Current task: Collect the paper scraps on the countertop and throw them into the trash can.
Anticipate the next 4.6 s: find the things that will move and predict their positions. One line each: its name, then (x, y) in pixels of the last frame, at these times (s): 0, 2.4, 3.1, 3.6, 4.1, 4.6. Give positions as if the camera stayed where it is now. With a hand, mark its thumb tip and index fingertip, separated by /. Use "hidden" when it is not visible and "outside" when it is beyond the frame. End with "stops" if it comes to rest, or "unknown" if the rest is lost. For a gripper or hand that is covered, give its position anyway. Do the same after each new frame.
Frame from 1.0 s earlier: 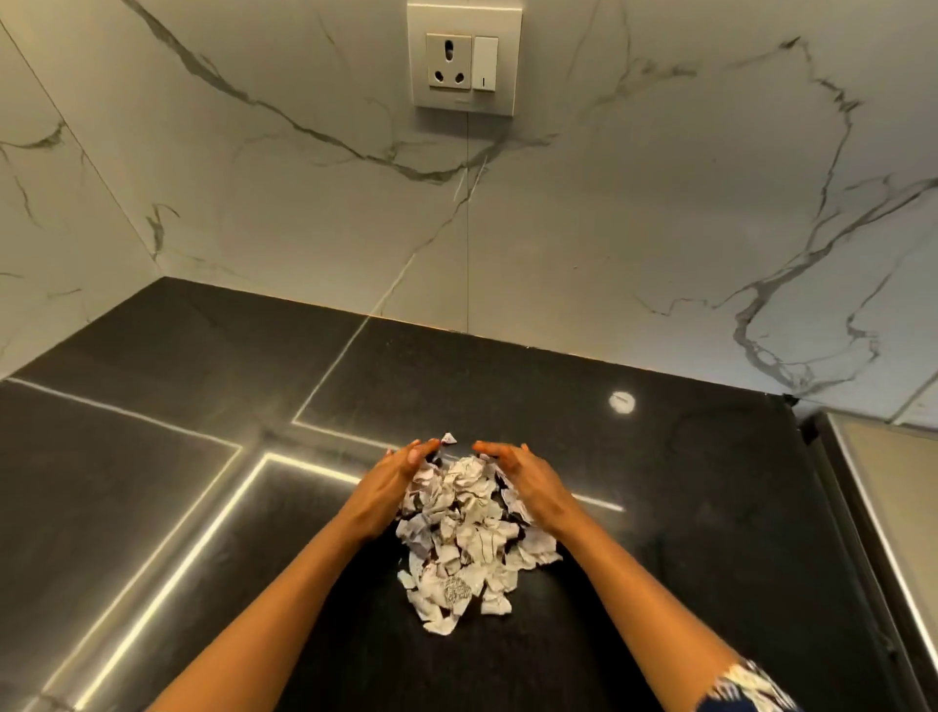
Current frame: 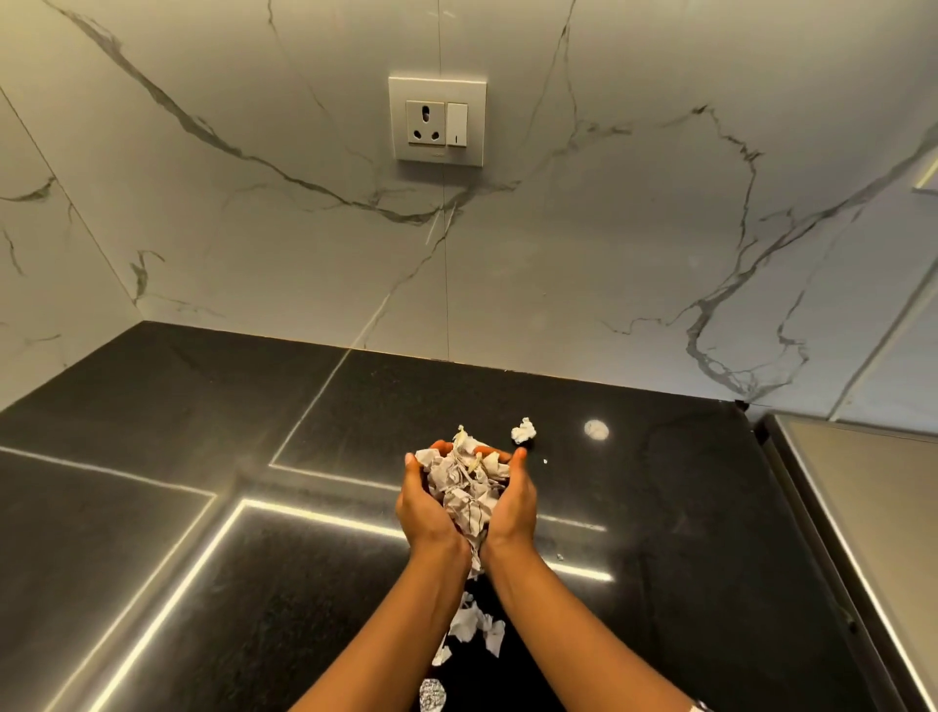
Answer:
large bunch of paper scraps: (466, 484) outside outside outside outside hidden
left hand: (416, 453)/(450, 448) outside outside outside outside outside
right hand: (516, 449)/(478, 452) outside outside outside outside outside

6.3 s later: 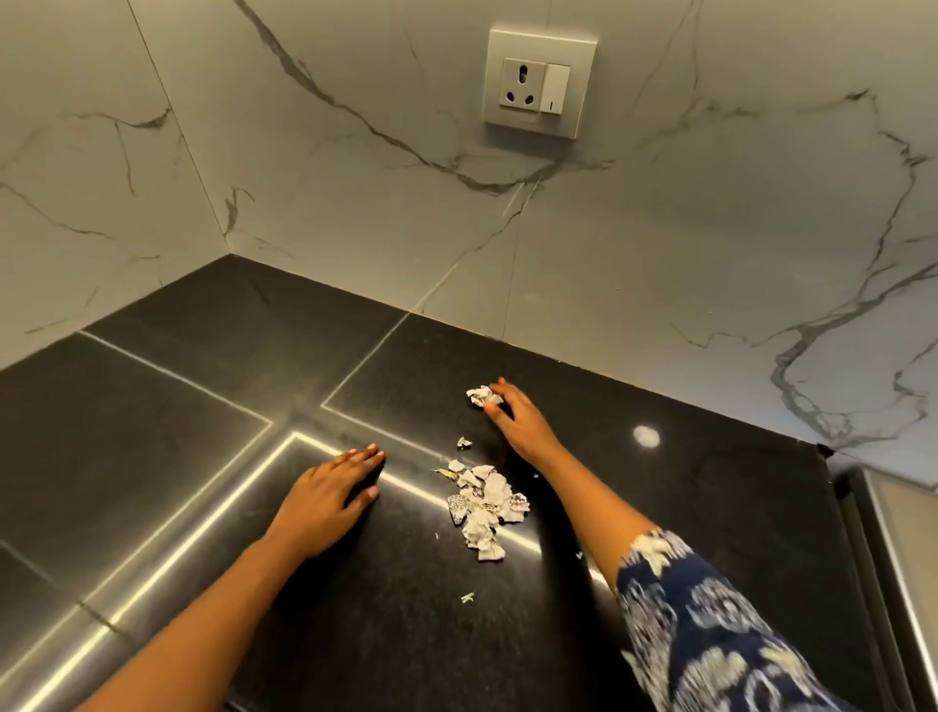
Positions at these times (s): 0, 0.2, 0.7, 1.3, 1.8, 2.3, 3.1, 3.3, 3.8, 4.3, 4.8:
medium bunch of paper scraps: (485, 505) (485, 505) (485, 505) (485, 505) (485, 505) (495, 637) (489, 623) (494, 622) (518, 578) outside outside
crumpled white paper clump: (484, 396) (452, 411) hidden hidden hidden hidden hidden hidden hidden hidden hidden
left hand: (376, 490)/(382, 448) (373, 490)/(378, 448) (406, 487)/(390, 447) (438, 535)/(434, 494) (402, 541)/(387, 490) (392, 554)/(395, 509) (439, 558)/(476, 539) (430, 563)/(482, 543) (415, 548)/(484, 523) outside outside
right hand: (487, 407)/(488, 391) (455, 409)/(446, 401) (535, 498)/(533, 473) (564, 566)/(557, 513) (534, 511)/(529, 480) (499, 594)/(482, 542) (557, 585)/(498, 553) (570, 574)/(497, 563) (608, 535)/(526, 519) outside outside

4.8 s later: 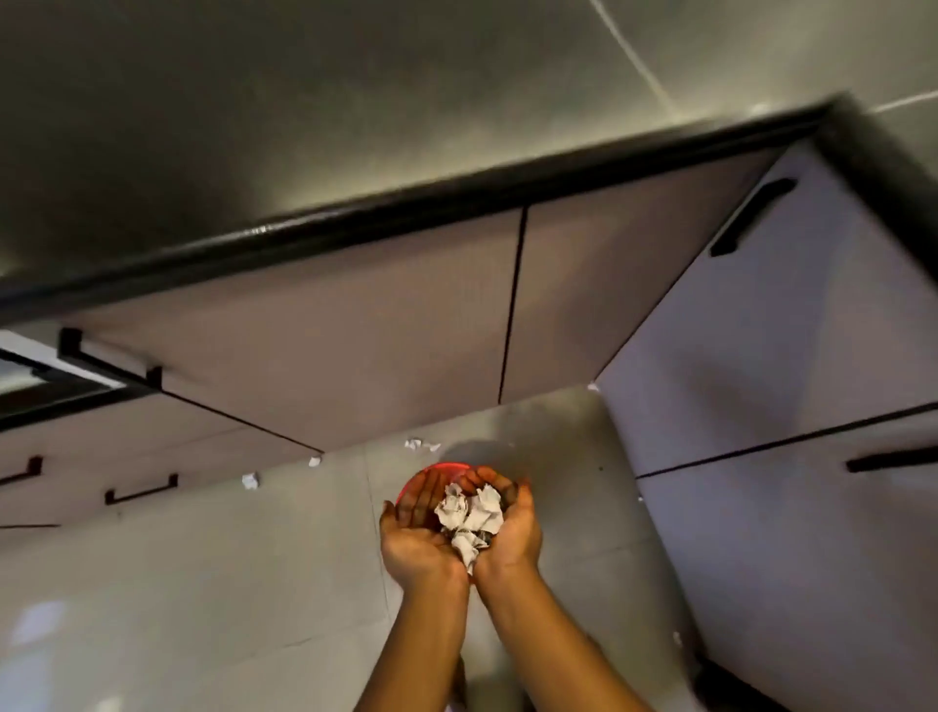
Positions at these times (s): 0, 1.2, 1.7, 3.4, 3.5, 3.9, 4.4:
left hand: (393, 499)/(431, 474) outside outside unknown
right hand: (512, 473)/(476, 474) outside outside outside outside outside outside

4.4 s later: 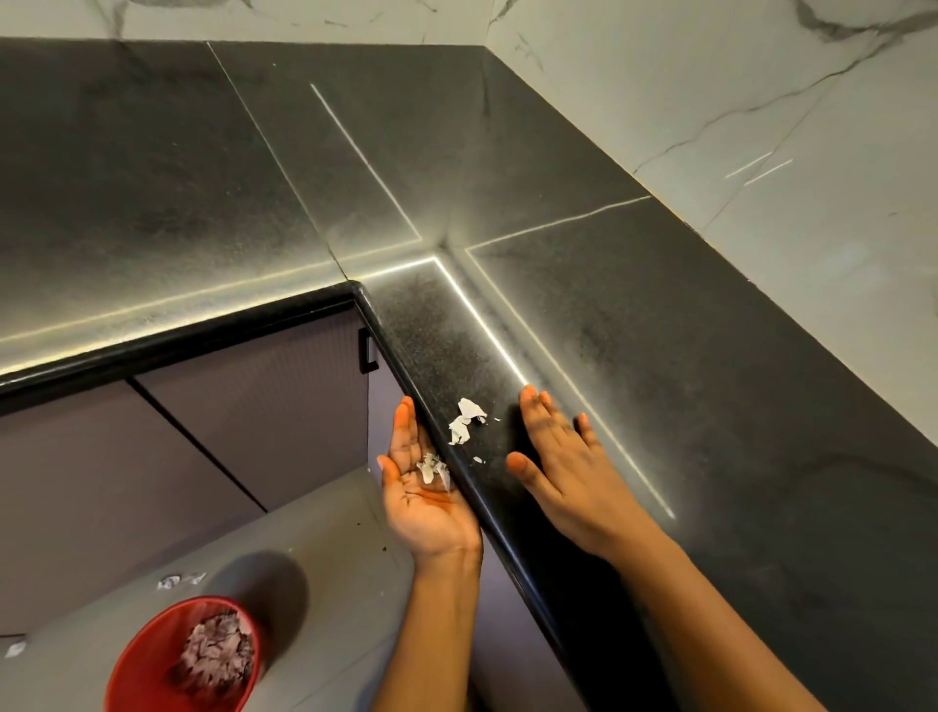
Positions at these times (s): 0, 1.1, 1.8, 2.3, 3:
small bunch of paper scraps: (456, 435) (433, 465) (430, 466) (375, 511) hidden
left hand: (389, 452)/(416, 401) (391, 459)/(423, 409) (388, 464)/(418, 413) (328, 501)/(359, 460) (88, 699)/(144, 668)
right hand: (521, 458)/(524, 386) (479, 505)/(483, 415) (536, 458)/(555, 386) (469, 465)/(411, 437) (202, 636)/(168, 650)

